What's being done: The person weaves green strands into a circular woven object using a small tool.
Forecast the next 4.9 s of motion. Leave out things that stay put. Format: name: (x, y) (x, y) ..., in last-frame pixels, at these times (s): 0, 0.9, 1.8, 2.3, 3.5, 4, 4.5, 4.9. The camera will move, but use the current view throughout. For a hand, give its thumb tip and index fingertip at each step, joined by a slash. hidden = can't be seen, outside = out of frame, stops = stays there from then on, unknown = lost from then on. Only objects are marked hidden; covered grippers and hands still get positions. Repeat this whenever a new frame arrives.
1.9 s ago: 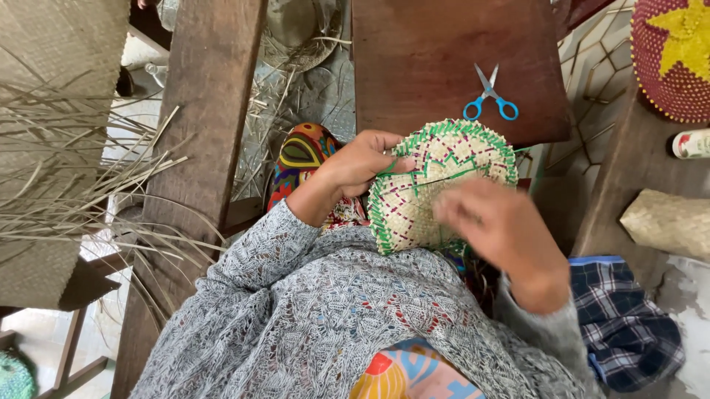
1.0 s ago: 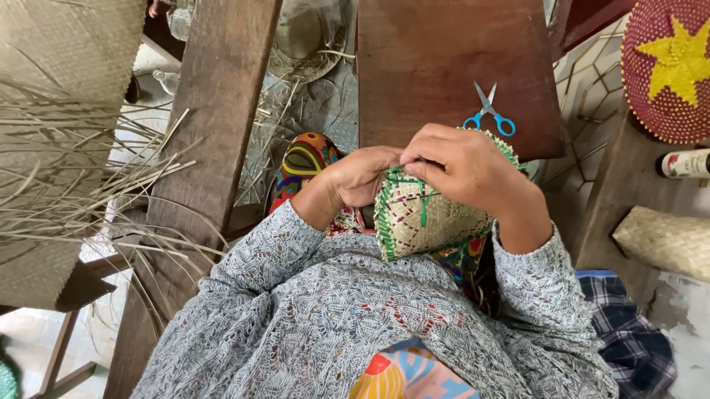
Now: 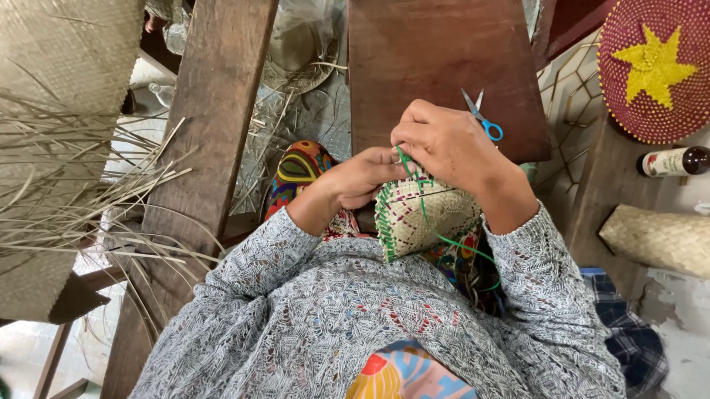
round woven straw mat with green rim: (433, 199) (435, 186) (435, 177) (432, 178) (480, 106) (563, 73) (482, 67) (449, 91)
long green strand: (442, 237) (442, 274) (409, 213) (406, 212) (440, 160) (432, 161) (433, 118) (434, 125)
thin metal needle: (433, 193) (436, 191) (421, 188) (419, 188) (410, 122) (405, 104) (400, 84) (388, 95)
left hand: (403, 170)/(410, 168) (417, 168)/(418, 172) (403, 179)/(414, 169) (400, 176)/(404, 164) (388, 117)/(385, 110) (389, 125)/(389, 129) (377, 90)/(370, 84) (372, 111)/(357, 101)
right hand: (398, 143)/(405, 144) (424, 232)/(438, 243) (410, 228)/(417, 237) (408, 232)/(414, 242) (459, 217)/(473, 198) (463, 175)/(456, 174) (459, 180)/(447, 160) (459, 145)/(443, 143)

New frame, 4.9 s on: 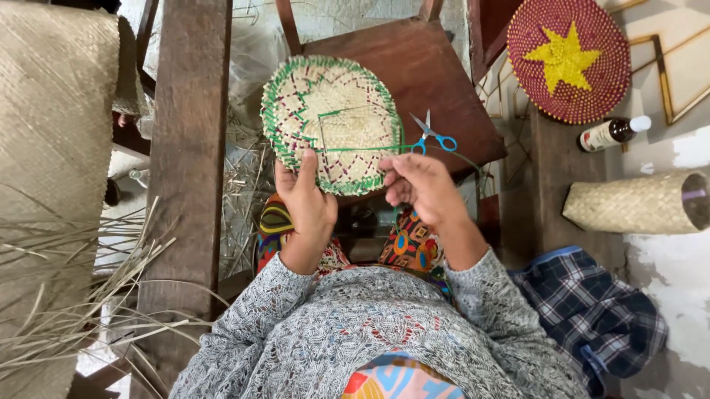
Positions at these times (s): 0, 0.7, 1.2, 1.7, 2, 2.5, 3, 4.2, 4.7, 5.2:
round woven straw mat with green rim: (333, 125) (354, 142) (381, 164) stops
long green strand: (372, 149) (449, 100) (436, 109) (407, 85) (372, 74) (380, 141) (450, 157) (482, 123) (464, 154) (340, 151)
thin metal needle: (322, 133) hidden hidden hidden hidden hidden hidden hidden hidden (400, 200)
left hand: (311, 150)/(296, 144) (357, 178)/(340, 174) (392, 183)/(402, 175) (383, 145)/(386, 150) (349, 123)/(368, 93) (381, 136)/(378, 141) (377, 144)/(379, 144) (391, 104)/(390, 103) (342, 123)/(344, 126) (319, 114)/(323, 115)
right hand: (398, 160)/(385, 162) (377, 103)/(377, 97) (389, 186)/(390, 184) (405, 176)/(403, 181) (408, 180)/(405, 184) (417, 156)/(421, 160) (467, 165)/(468, 167) (458, 117)/(457, 128) (504, 119)/(513, 94) (398, 213)/(400, 214)

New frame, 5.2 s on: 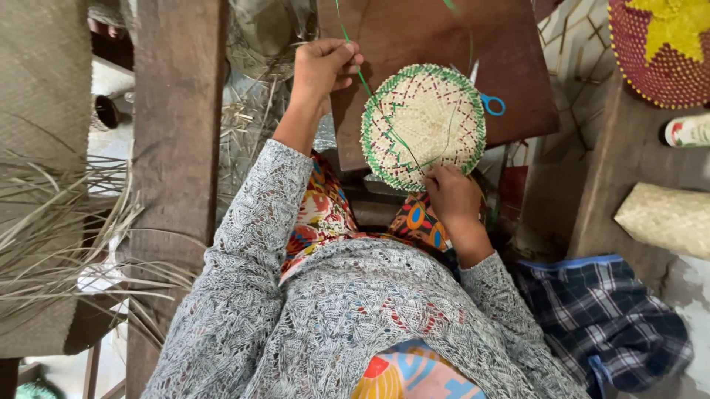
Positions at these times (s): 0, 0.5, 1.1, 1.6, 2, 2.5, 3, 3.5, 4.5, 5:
round woven straw mat with green rim: (424, 126) (424, 126) (424, 126) (424, 126) (424, 126) (424, 126) (420, 127) (403, 134) (392, 120) (375, 91)
long green strand: (372, 98) (366, 94) (368, 107) (364, 103) (365, 99) (368, 101) (386, 113) (387, 135) (376, 118) (367, 71)
thin metal needle: (430, 162) (430, 159) (425, 162) (420, 164) (416, 166) (417, 167) (408, 155) (394, 167) (402, 161) hidden
left hand: (352, 46)/(357, 49) (347, 49)/(352, 50) (332, 61)/(336, 61) (333, 58)/(335, 59) (335, 52)/(343, 49) (336, 57)/(342, 53) (404, 182)/(399, 173) (406, 183)/(401, 171) (397, 144)/(391, 139) (382, 125)/(373, 118)
right hand: (426, 177)/(427, 178) (426, 172)/(429, 177) (411, 157)/(416, 160) (401, 153)/(413, 161) (402, 151)/(404, 156) (406, 146)/(406, 146) (404, 138)/(404, 130) (400, 152)/(401, 145) (403, 176)/(416, 175) (405, 203)/(411, 202)

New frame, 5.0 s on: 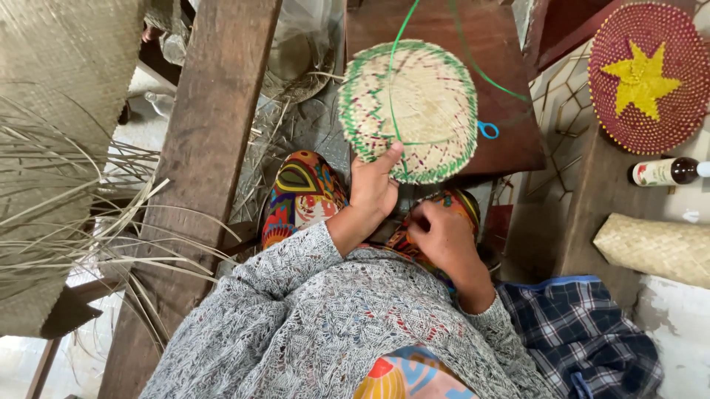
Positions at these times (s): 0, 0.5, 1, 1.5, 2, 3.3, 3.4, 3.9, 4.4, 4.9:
round woven straw mat with green rim: (408, 111) (402, 119) (369, 46) (347, 37) (352, 27) (389, 47) (399, 53) (441, 60) (433, 73) (437, 95)
long green strand: (392, 100) (390, 98) (408, 161) (391, 172) (374, 184) (416, 236) (417, 230) (387, 223) (379, 248) (380, 246)
thin metal needle: hidden hidden hidden hidden hidden (492, 184) (488, 176) (461, 169) (436, 193) (432, 197)
left hand: (399, 147)/(391, 141) (400, 168)/(394, 166) (374, 87)/(362, 81) (353, 57)/(337, 66) (368, 59)/(345, 64) (397, 79)/(382, 72) (403, 84)/(390, 77) (433, 105)/(420, 94) (417, 150)/(420, 151) (424, 157)/(430, 165)
right hand: (412, 220)/(418, 220) (407, 187)/(409, 190) (435, 237)/(444, 252) unknown

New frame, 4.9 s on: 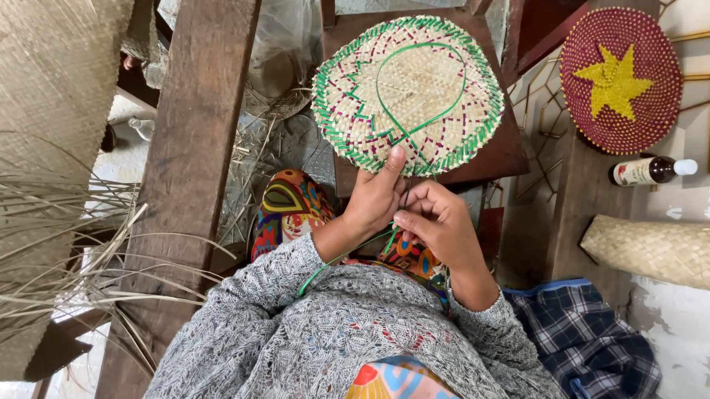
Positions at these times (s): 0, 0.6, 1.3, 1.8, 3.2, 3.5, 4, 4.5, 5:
round woven straw mat with green rim: (407, 95) (400, 98) (400, 110) (392, 115) (399, 122) (386, 121) (397, 114) (400, 111) (410, 112)
long green strand: (361, 244) (387, 232) (396, 245) (397, 249) (391, 234) (391, 235) (397, 227) stops
left hand: (397, 155)/(404, 163) (396, 157)/(404, 149) (406, 159)/(397, 151) (404, 164)/(397, 165) (396, 190)/(389, 192) (394, 191)/(387, 178) (395, 190)/(390, 174) (396, 183)/(399, 168) (394, 178)/(402, 173)
right hand: (397, 216)/(403, 205) (399, 233)/(404, 221) (401, 225)/(407, 216) (401, 228)/(406, 220) (401, 207)/(399, 209) (405, 203)/(402, 206) (409, 204)/(409, 207) stops

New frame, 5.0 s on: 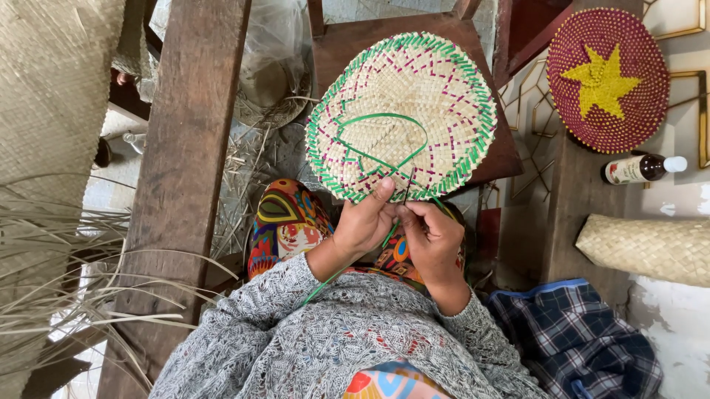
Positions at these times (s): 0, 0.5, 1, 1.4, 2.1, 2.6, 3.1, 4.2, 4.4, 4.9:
left hand: (388, 182)/(395, 177) (383, 189)/(391, 175) (391, 180)/(394, 178) (392, 180)/(395, 181) (388, 181)/(396, 184) (392, 183)/(395, 193) (389, 175)/(394, 180) (392, 188)/(394, 182) (394, 189)/(397, 184) (383, 183)/(383, 176)
right hand: (403, 207)/(404, 209) (401, 211)/(399, 216) (402, 206)/(400, 210) (401, 207)/(399, 213) (401, 213)/(399, 218) (399, 210)/(395, 214) (399, 211)/(397, 213) (398, 205)/(396, 208) (399, 205)/(399, 207) (389, 210)/(386, 215)

